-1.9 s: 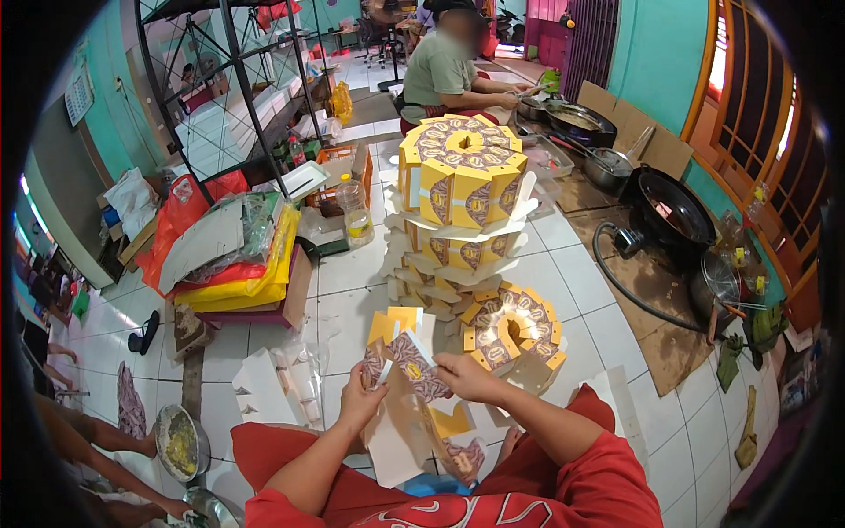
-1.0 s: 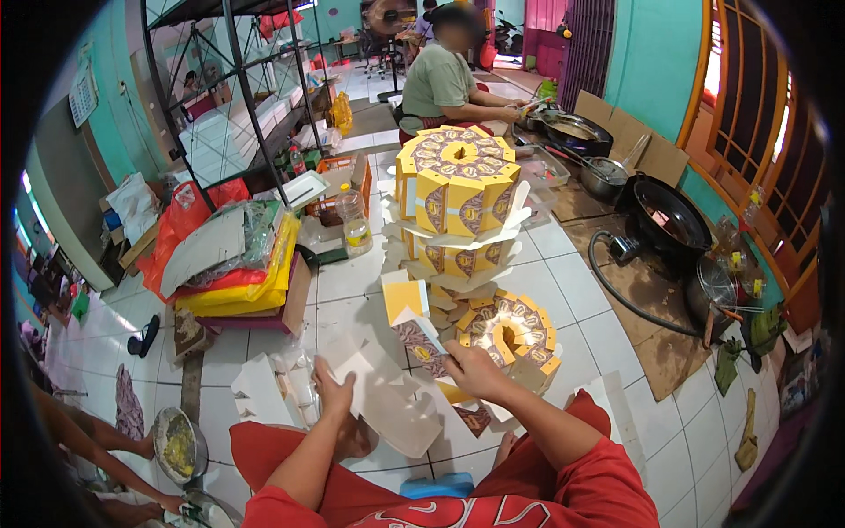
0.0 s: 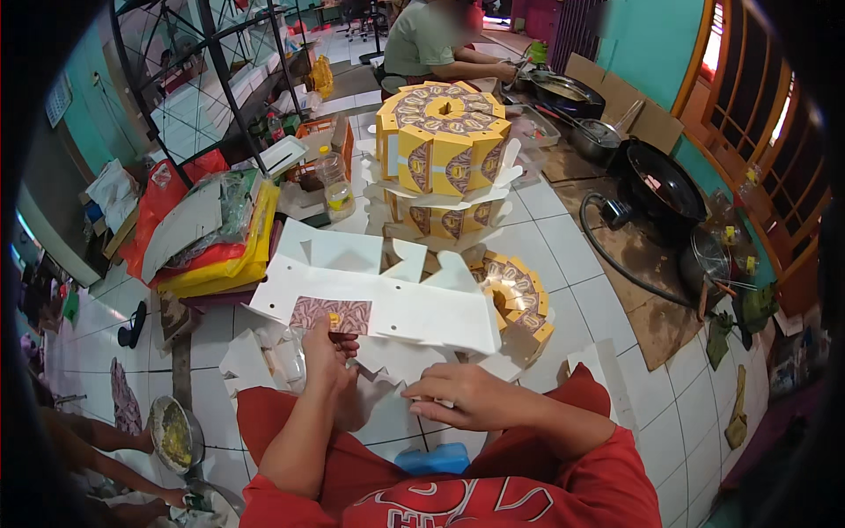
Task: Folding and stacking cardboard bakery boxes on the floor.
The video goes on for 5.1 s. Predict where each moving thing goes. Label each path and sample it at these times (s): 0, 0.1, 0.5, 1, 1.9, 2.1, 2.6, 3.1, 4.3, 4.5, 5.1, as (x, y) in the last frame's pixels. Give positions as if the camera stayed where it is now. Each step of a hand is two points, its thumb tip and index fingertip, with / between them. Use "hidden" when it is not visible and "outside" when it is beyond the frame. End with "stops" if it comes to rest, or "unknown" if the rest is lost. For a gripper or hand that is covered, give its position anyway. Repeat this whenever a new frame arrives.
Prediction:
yellow patterned cardboard cake-slice box: (370, 297) (365, 292) (367, 299) (384, 329) (420, 390) (423, 382) (397, 389) (361, 347) (356, 348) (368, 359) (381, 348)
left hand: (322, 315)/(339, 326) (318, 314)/(336, 321) (347, 318)/(365, 321) (402, 363)/(403, 331) (429, 396)/(438, 386) (428, 398)/(439, 382) (416, 377)/(422, 359) (359, 330)/(360, 318) (389, 353)/(394, 340) (400, 347)/(405, 337) (411, 341)/(419, 336)
right hand: (423, 406)/(415, 387) (421, 402)/(411, 380) (441, 327)/(442, 308) (455, 317)/(463, 319) (432, 358)/(432, 349) (433, 353)/(432, 344) (427, 377)/(413, 364) (412, 400)/(397, 373) (431, 347)/(425, 335) (433, 344)/(431, 329) (424, 354)/(426, 320)

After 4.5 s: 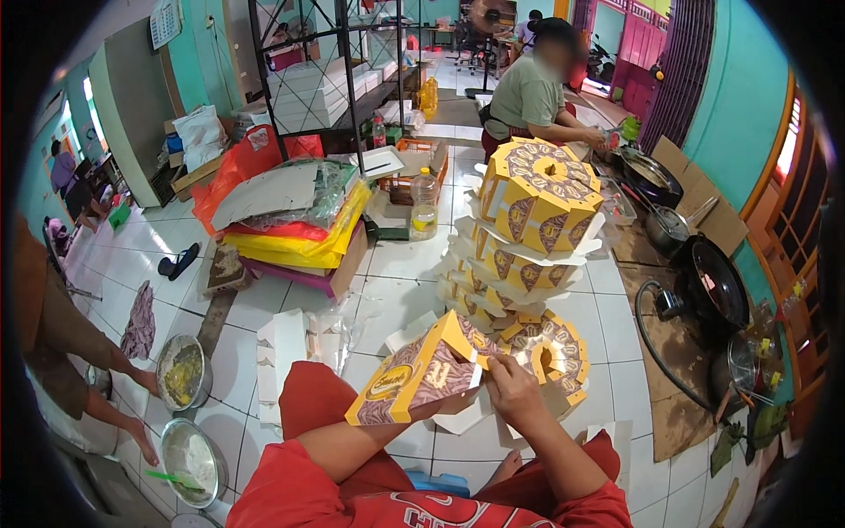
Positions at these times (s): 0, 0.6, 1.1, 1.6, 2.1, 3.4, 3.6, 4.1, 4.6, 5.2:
yellow patterned cardboard cake-slice box: (425, 372) (440, 366) (464, 376) (449, 404) (464, 433) (470, 434) (451, 391) (448, 384) (462, 375) (463, 376)
left hand: (458, 370)/(464, 363) (469, 368)/(474, 366) (454, 421)/(475, 395) (467, 429)/(476, 425) (480, 425)/(489, 422) (479, 416)/(487, 415) (451, 370)/(459, 360) (440, 355)/(444, 345) (456, 361)/(461, 350) (460, 366)/(465, 361)
right hand: (489, 375)/(492, 362) (479, 382)/(490, 353) (505, 370)/(512, 343) (472, 396)/(470, 372) (487, 401)/(478, 384) (487, 404)/(479, 390) (480, 402)/(478, 384) (475, 398)/(472, 376) (493, 384)/(487, 364) (487, 393)/(479, 377)

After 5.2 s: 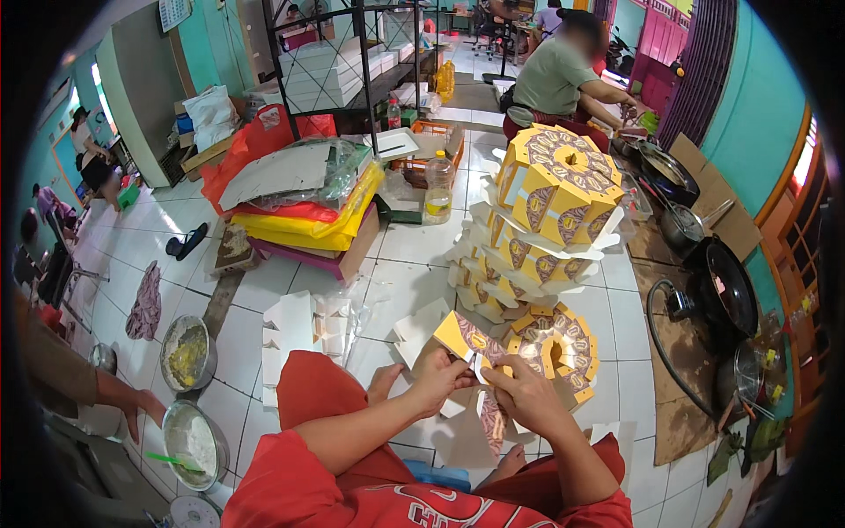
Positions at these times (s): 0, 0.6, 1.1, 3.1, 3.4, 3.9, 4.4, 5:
yellow patterned cardboard cake-slice box: (473, 370) (475, 377) (466, 376) (473, 368) (479, 370) (482, 389) (474, 394) (521, 386)
left hand: (471, 359)/(476, 354) (474, 366)/(481, 360) (476, 369)/(484, 362) (486, 387)/(496, 374) (491, 385)/(500, 378) (498, 383)/(498, 396) (496, 390)/(500, 394) (485, 357)/(485, 335)
right hand: (497, 389)/(490, 372) (501, 400)/(492, 378) (489, 390)/(492, 373) (496, 392)/(512, 356) (499, 392)/(515, 352) (495, 406)/(510, 368) (487, 414)/(496, 368) (557, 386)/(575, 346)

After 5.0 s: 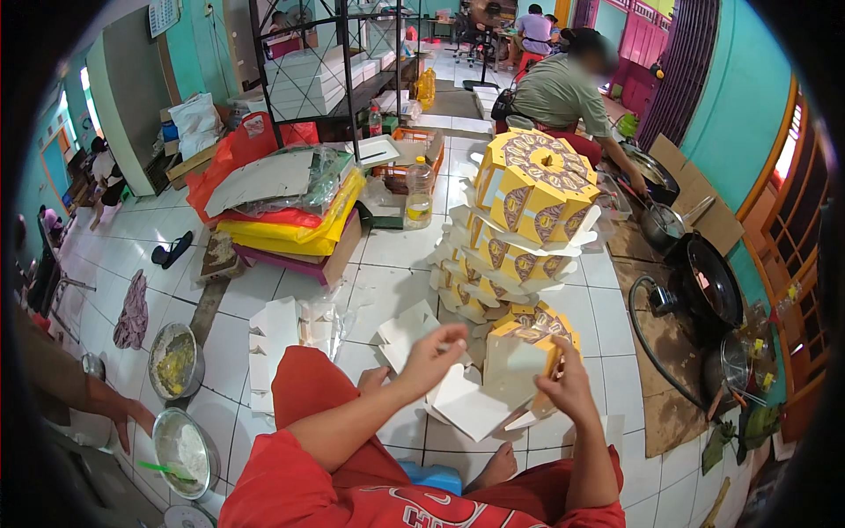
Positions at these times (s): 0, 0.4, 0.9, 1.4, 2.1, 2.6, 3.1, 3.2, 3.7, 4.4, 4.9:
yellow patterned cardboard cake-slice box: (504, 380) (505, 407) (514, 400) (509, 413) (556, 403) (516, 414) (531, 408) (532, 406) (526, 407) stops
left hand: (467, 352)/(467, 332) (476, 386)/(481, 334) (479, 388)/(476, 327) (478, 391)/(480, 343) (473, 366)/(473, 338) (481, 386)/(487, 359) (499, 394)/(509, 360) (501, 391)/(510, 356) (505, 371)/(506, 342) (497, 384)/(506, 351) (481, 380)/(477, 354)
right hand: (540, 379)/(556, 339) (543, 390)/(550, 342) (540, 390)/(546, 337) (539, 388)/(536, 358) (612, 402)/(618, 382) (561, 412)/(572, 393) (544, 412)/(562, 397) (544, 408)/(562, 394) (537, 409)/(552, 397) (539, 409)/(561, 394) (593, 369)/(604, 364)

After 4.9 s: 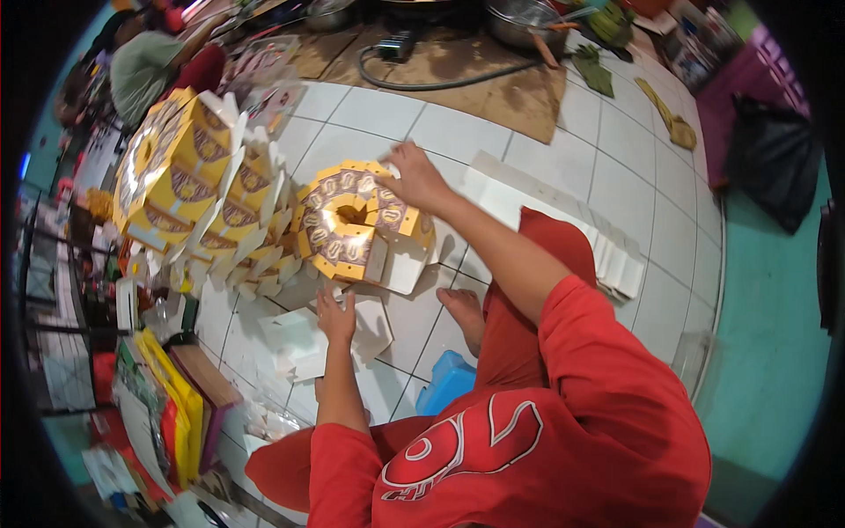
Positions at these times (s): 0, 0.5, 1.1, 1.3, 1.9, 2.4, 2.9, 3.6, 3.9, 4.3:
yellow patterned cardboard cake-slice box: (327, 338) (331, 334) (320, 346) (288, 376) (303, 400) (270, 364) (292, 352) (288, 375) (287, 363) (299, 367)
left hand: (355, 296)/(327, 287) (353, 377)/(340, 359) (324, 356)/(324, 355) (285, 352)/(285, 346) (268, 409)/(246, 399) (252, 387)/(230, 371) (268, 366)/(269, 365) (285, 398)/(284, 395) (290, 395)/(286, 390) (293, 383)/(267, 368)
right hand: (385, 183)/(389, 165) (480, 210)/(473, 197) (329, 266)/(314, 248) (276, 344)/(259, 334) (305, 362)/(302, 367) (254, 352)/(248, 350) (281, 325)/(282, 318) (279, 339)/(278, 330) (295, 318)/(307, 309) (289, 330)/(291, 322)

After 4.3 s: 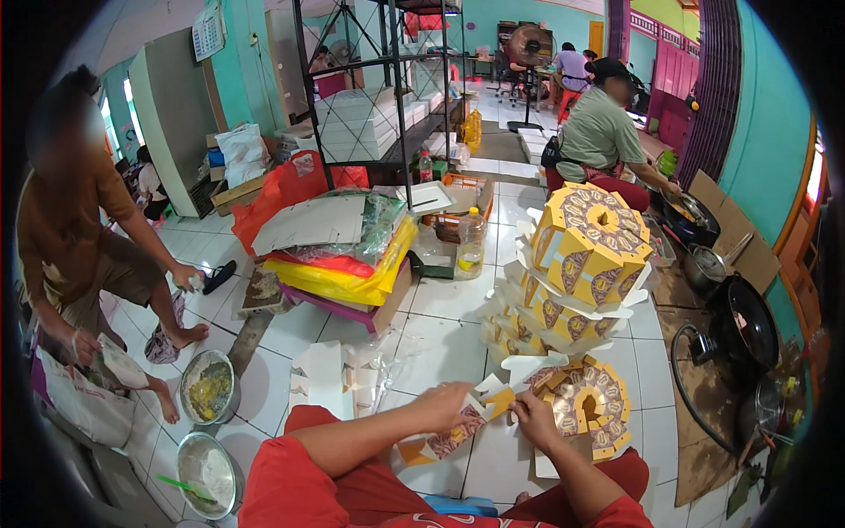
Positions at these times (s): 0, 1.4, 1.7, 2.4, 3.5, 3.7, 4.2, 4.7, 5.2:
yellow patterned cardboard cake-slice box: (473, 416) (469, 407) (446, 356) (442, 364) (438, 382) (455, 376) (437, 409) (451, 430) (460, 434)
left hand: (469, 419)/(472, 391) (481, 407)/(493, 398) (461, 344)/(463, 335) (483, 366)/(490, 364) (483, 390)/(477, 387) (462, 428)/(469, 393) (450, 437)/(457, 434) (451, 424)/(459, 422) (464, 426)/(473, 423)
right hand: (513, 404)/(517, 402) (491, 410)/(489, 395) (490, 414)/(488, 394) (512, 389)/(510, 377) (487, 393)/(491, 363) (498, 384)/(502, 363) (477, 400)/(476, 387) (472, 419)/(466, 398) (486, 410)/(483, 397)

